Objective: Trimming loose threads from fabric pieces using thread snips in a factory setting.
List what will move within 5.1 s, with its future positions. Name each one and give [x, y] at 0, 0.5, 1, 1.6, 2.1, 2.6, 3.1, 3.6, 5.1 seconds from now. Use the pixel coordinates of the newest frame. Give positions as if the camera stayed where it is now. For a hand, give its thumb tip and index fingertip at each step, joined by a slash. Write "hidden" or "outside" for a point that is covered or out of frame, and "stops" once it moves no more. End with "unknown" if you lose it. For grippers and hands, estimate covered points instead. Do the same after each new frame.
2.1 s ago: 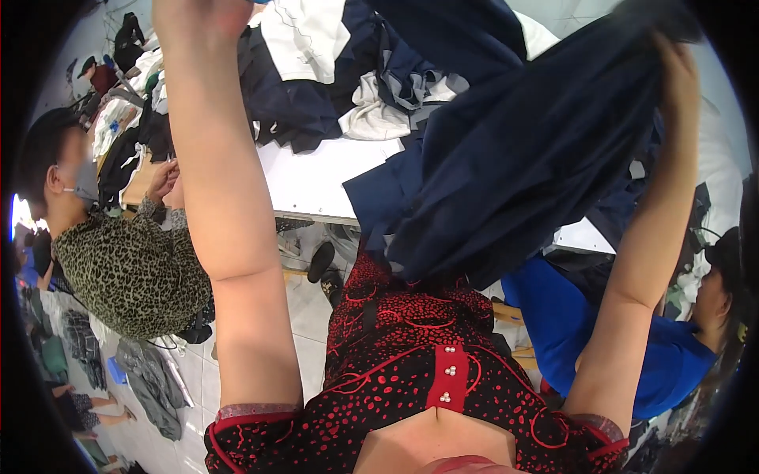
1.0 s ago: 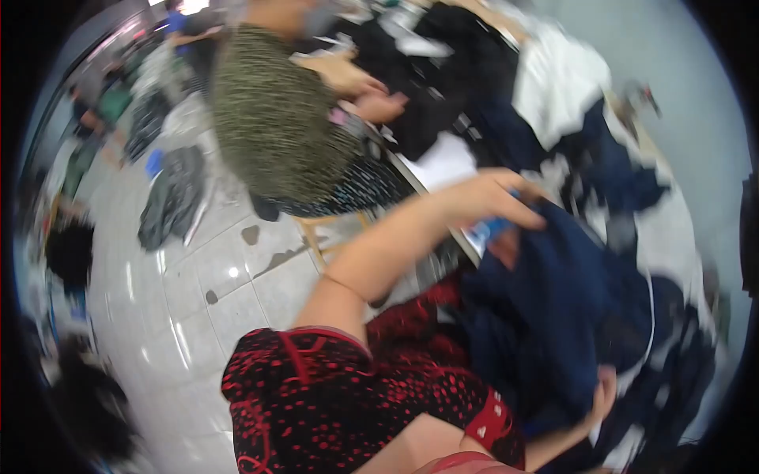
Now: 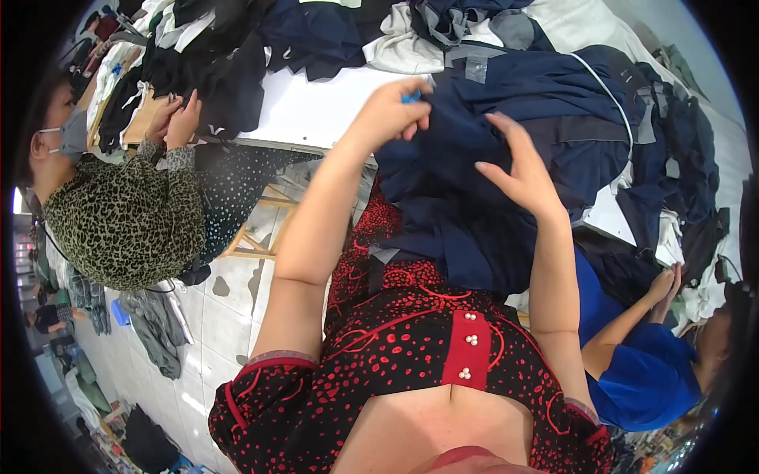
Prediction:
blue thread snips: [414, 95] [378, 219] [405, 195] [382, 195] [395, 192] [383, 169] [371, 203] [404, 239] [445, 210]
navy fabric piece: [457, 184] [475, 218] [474, 237] [474, 232] [462, 233] [474, 223] [474, 235] [468, 239] [502, 238]
left hand: [424, 111]/[428, 99] [379, 223]/[387, 217] [410, 203]/[414, 195] [393, 200]/[396, 191] [407, 205]/[404, 198] [399, 185]/[406, 173] [390, 213]/[394, 208] [405, 246]/[409, 238] [463, 228]/[462, 225]
right hand: [483, 166]/[489, 124] [546, 254]/[545, 226] [490, 327]/[474, 308] [515, 399]/[484, 396] [466, 223]/[466, 204] [529, 197]/[531, 189] [534, 289]/[533, 265] [506, 257]/[507, 248] [556, 241]/[554, 209]

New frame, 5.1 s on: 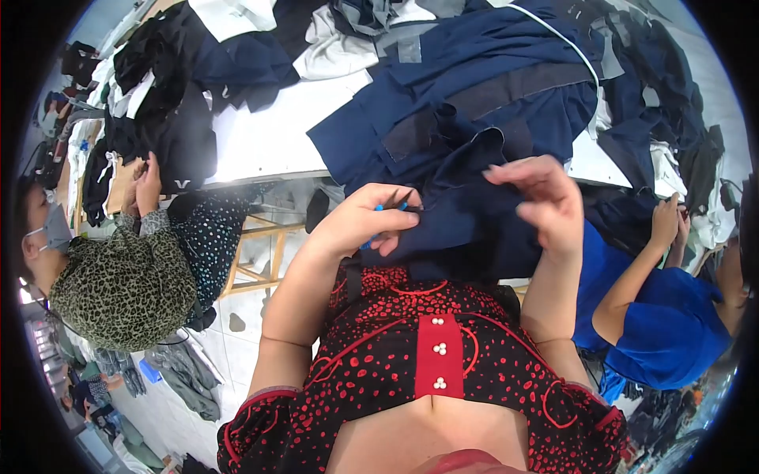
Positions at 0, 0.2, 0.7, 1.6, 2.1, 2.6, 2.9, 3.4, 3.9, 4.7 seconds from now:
blue thread snips: [393, 206] [358, 199] [351, 199] [393, 222] [406, 215] [410, 216] [414, 212] [419, 210] [422, 210] [416, 209]
navy fabric piece: [463, 219] [451, 226] [421, 231] [450, 236] stops
left hand: [415, 220]/[417, 216] [392, 206]/[395, 206] [386, 210]/[388, 206] [402, 240]/[410, 189] [417, 232]/[408, 197] [420, 234]/[410, 200] [425, 230]/[414, 194] [427, 226]/[415, 191] [428, 225]/[418, 189] [426, 224]/[423, 197]
right hand: [523, 209]/[511, 175] [568, 167]/[549, 163] [425, 211]/[421, 205] [437, 196]/[431, 188] [442, 196]/[436, 187] [444, 197]/[440, 185] [445, 195]/[439, 181] [447, 193]/[443, 181] [447, 193]/[444, 183] [445, 198]/[444, 188]

